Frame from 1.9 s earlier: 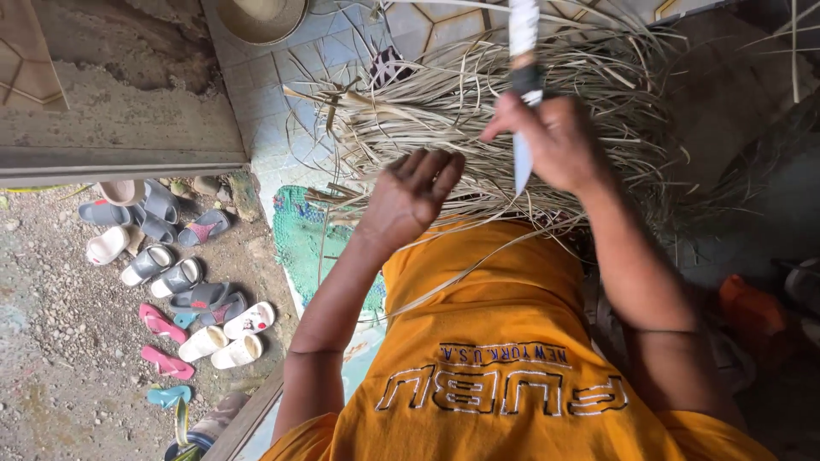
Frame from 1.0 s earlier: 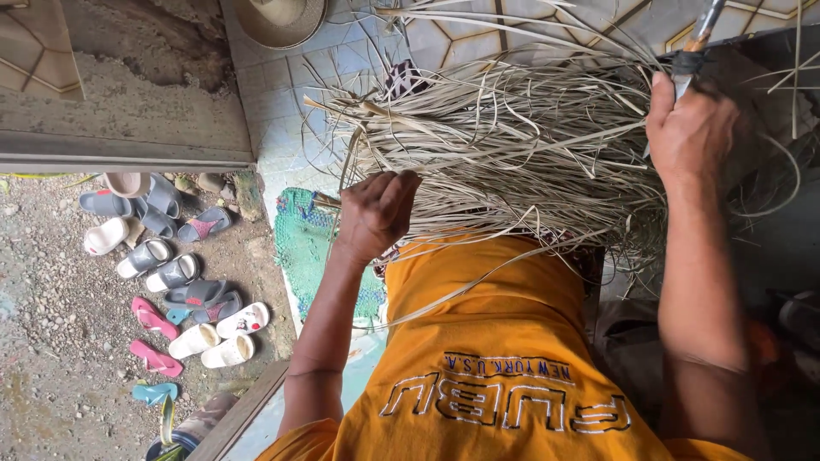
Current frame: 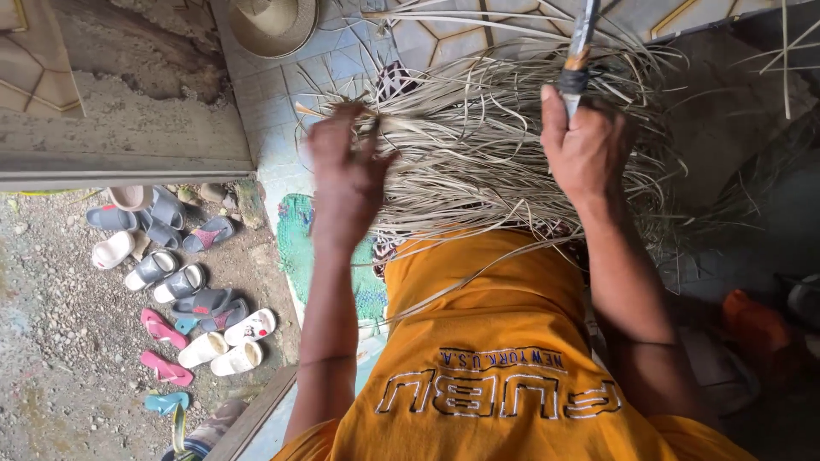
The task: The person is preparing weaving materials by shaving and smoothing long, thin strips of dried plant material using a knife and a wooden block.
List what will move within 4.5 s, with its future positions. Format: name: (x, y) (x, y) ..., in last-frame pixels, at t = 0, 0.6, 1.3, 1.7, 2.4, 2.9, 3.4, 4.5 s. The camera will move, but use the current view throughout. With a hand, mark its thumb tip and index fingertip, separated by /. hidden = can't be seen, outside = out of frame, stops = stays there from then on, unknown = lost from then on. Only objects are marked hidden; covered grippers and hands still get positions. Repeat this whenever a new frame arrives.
knife with black-wrapped grip: (574, 82) (565, 97) (557, 93) (615, 59) (577, 68) (599, 60) (678, 39) (602, 68)
thin dried plant strip: hidden (506, 161) (509, 172) (475, 180) (490, 175) (450, 204) (439, 202) (431, 195)
left hand: (409, 148)/(388, 131) (488, 177)/(494, 177) (486, 193)/(490, 194) (455, 197)/(462, 202) (451, 210)/(456, 213) (420, 217)/(422, 228) (416, 203)/(424, 208) (421, 195)/(429, 199)
right hand: (545, 90)/(556, 133) (526, 116)/(525, 158) (531, 94)/(553, 129) (575, 76)/(571, 106) (550, 75)/(560, 108) (578, 66)/(592, 95) (631, 52)/(602, 77) (571, 76)/(550, 99)

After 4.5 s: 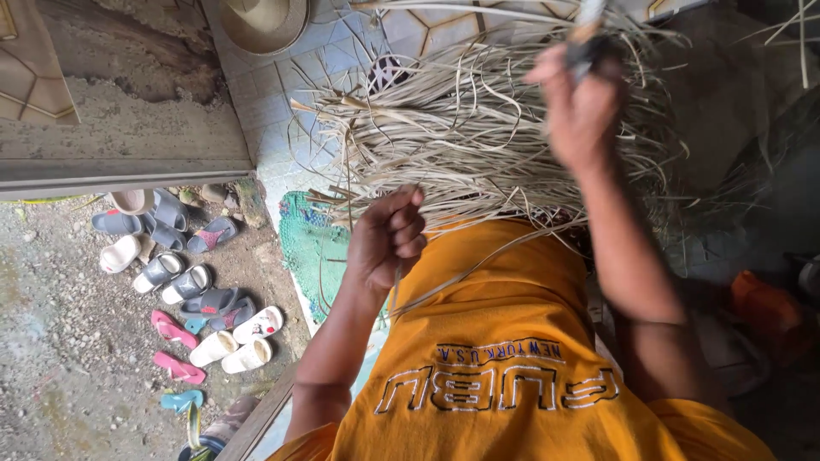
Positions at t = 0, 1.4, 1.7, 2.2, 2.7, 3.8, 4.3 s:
knife with black-wrapped grip: (583, 54) (450, 126) (528, 62) (649, 22) (574, 49) (530, 83) (636, 29)
thin dried plant strip: (418, 192) (452, 181) (461, 161) (456, 155) hidden hidden hidden
left hand: (407, 193)/(416, 197) (450, 189)/(447, 201) (421, 196)/(422, 207) (377, 202)/(381, 201) (404, 160)/(385, 138) (488, 164)/(484, 172) (460, 180)/(460, 191)
right hand: (551, 64)/(534, 88) (428, 131)/(462, 152) (507, 66)/(519, 105) (616, 29)/(635, 38) (551, 63)/(577, 115) (511, 83)/(512, 106) (607, 37)/(613, 72)

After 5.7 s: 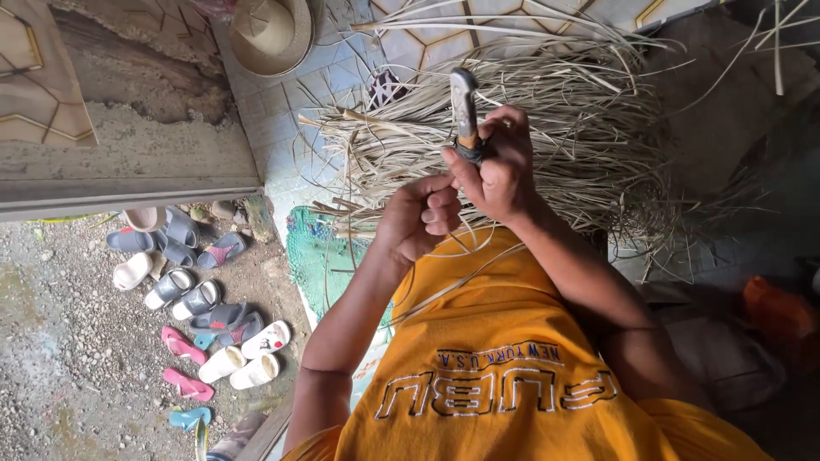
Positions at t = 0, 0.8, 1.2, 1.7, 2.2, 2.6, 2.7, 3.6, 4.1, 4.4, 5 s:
knife with black-wrapped grip: (470, 149) (606, 32) (456, 126) (626, 31) (473, 155) (520, 82) (547, 59) (523, 85) (601, 39) (483, 115) (464, 117)
thin dried plant strip: (459, 205) (416, 205) (449, 189) (427, 166) (441, 191) (437, 195) (415, 214) (491, 155) (433, 195) (469, 177) (459, 172)
left hand: (442, 179)/(440, 188) (393, 233)/(399, 239) (439, 203)/(436, 214) (387, 203)/(394, 211) (433, 180)/(444, 189) (414, 213)/(424, 229) (388, 227)/(396, 237) (473, 175)/(474, 180) (417, 203)/(416, 208) (456, 179)/(461, 175) (453, 183)/(450, 194)
right hand: (450, 147)/(460, 153) (569, 44)/(565, 82) (433, 135)/(463, 161) (581, 45)/(564, 78) (437, 146)/(441, 160) (491, 76)/(501, 109) (520, 60)/(525, 96) (504, 82)/(513, 116) (572, 46)/(565, 82) (473, 128)/(481, 172) (441, 128)/(474, 143)

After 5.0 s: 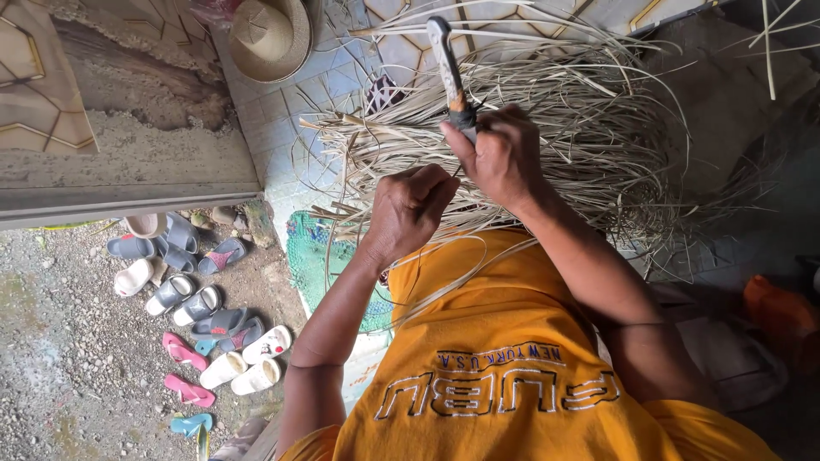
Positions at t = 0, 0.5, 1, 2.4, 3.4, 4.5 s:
knife with black-wrapped grip: (463, 117) (571, 57) (530, 91) (641, 23) outside (445, 88)
thin dried plant strip: (457, 172) (469, 172) (454, 176) (452, 189) (512, 147) (450, 150)
left hand: (451, 182)/(449, 193) (418, 217)/(421, 224) (428, 206)/(429, 211) (345, 264)/(346, 267) (255, 256)/(253, 260) (443, 174)/(442, 175)
right hand: (440, 128)/(472, 143) (552, 54)/(558, 84) (501, 103)/(500, 123) (616, 30)/(626, 45) outside/(785, 28) (425, 121)/(471, 160)

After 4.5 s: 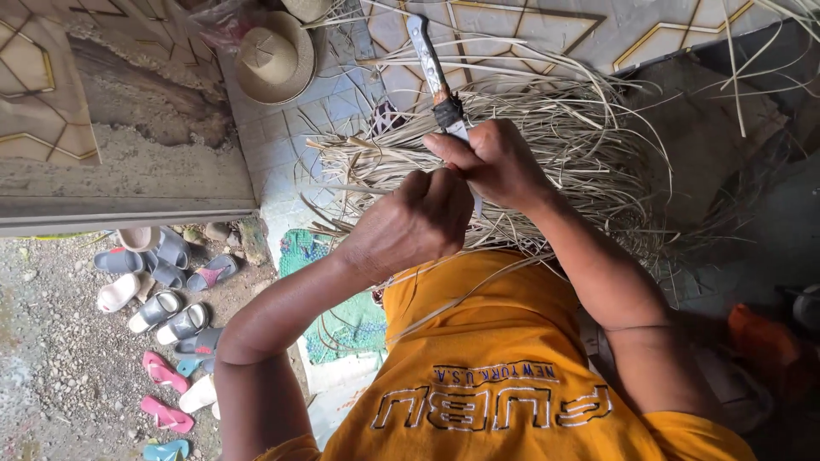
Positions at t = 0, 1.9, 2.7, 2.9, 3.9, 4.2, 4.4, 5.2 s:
knife with black-wrapped grip: (447, 113) (782, 120) (537, 87) (597, 59) (551, 86) (623, 47) (682, 42) (542, 150)
thin dried plant strip: (451, 168) (320, 236) (449, 196) (416, 196) (494, 208) (466, 234) (467, 195) (492, 185)
left hand: (445, 189)/(443, 190) (276, 147)/(290, 143) (391, 249)/(384, 272) (269, 286)/(261, 302) (478, 230)/(477, 231) (444, 256)/(448, 253) (437, 234)/(442, 232) (471, 212)/(475, 209)
right hand: (429, 141)/(470, 178) (796, 99)/(777, 76) (496, 91)/(512, 132) (557, 59)/(568, 100) (531, 79)/(539, 99) (608, 43)/(618, 61) (636, 54)/(611, 79) (499, 168)/(501, 176)

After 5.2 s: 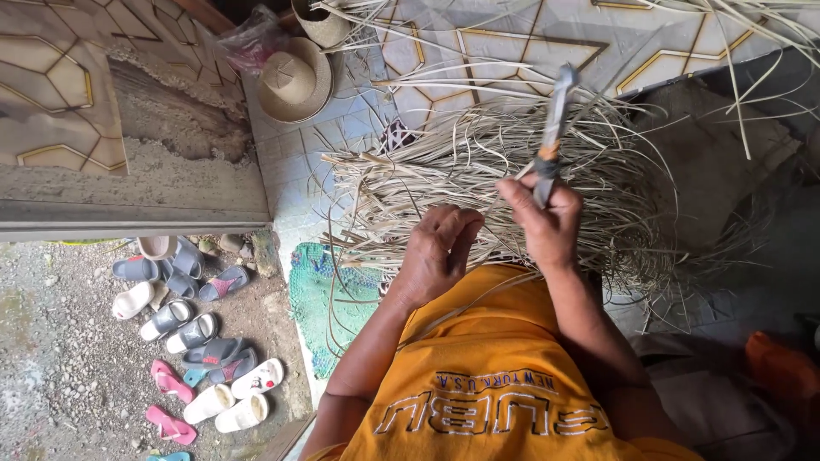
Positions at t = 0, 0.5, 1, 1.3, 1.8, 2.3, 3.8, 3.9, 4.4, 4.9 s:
knife with black-wrapped grip: (547, 166) (584, 144) (470, 222) (458, 218) (546, 209) (623, 166) (616, 203) (614, 211) (535, 197) (524, 197)
thin dried plant strip: (497, 199) (415, 208) (485, 174) (475, 185) (487, 226) (524, 250) hidden hidden hidden hidden
thin dried plant strip: hidden hidden hidden hidden hidden hidden hidden (363, 202) (446, 202) (463, 204)
left hand: (476, 224)/(481, 221) (447, 225)/(456, 214) (463, 228)/(470, 228) (469, 234)/(465, 237) (467, 231)/(473, 226) (468, 291)/(467, 288) (357, 190)/(360, 196) (363, 207)/(365, 212) (413, 211)/(416, 205) (432, 220)/(438, 219)
right hand: (505, 183)/(506, 190) (577, 162)/(543, 165) (490, 232)/(469, 203) (471, 236)/(459, 209) (509, 214)/(500, 222) (601, 161)/(599, 187) (593, 206)/(591, 207) (583, 207)/(585, 216) (508, 198)/(507, 197) (493, 202)/(497, 204)

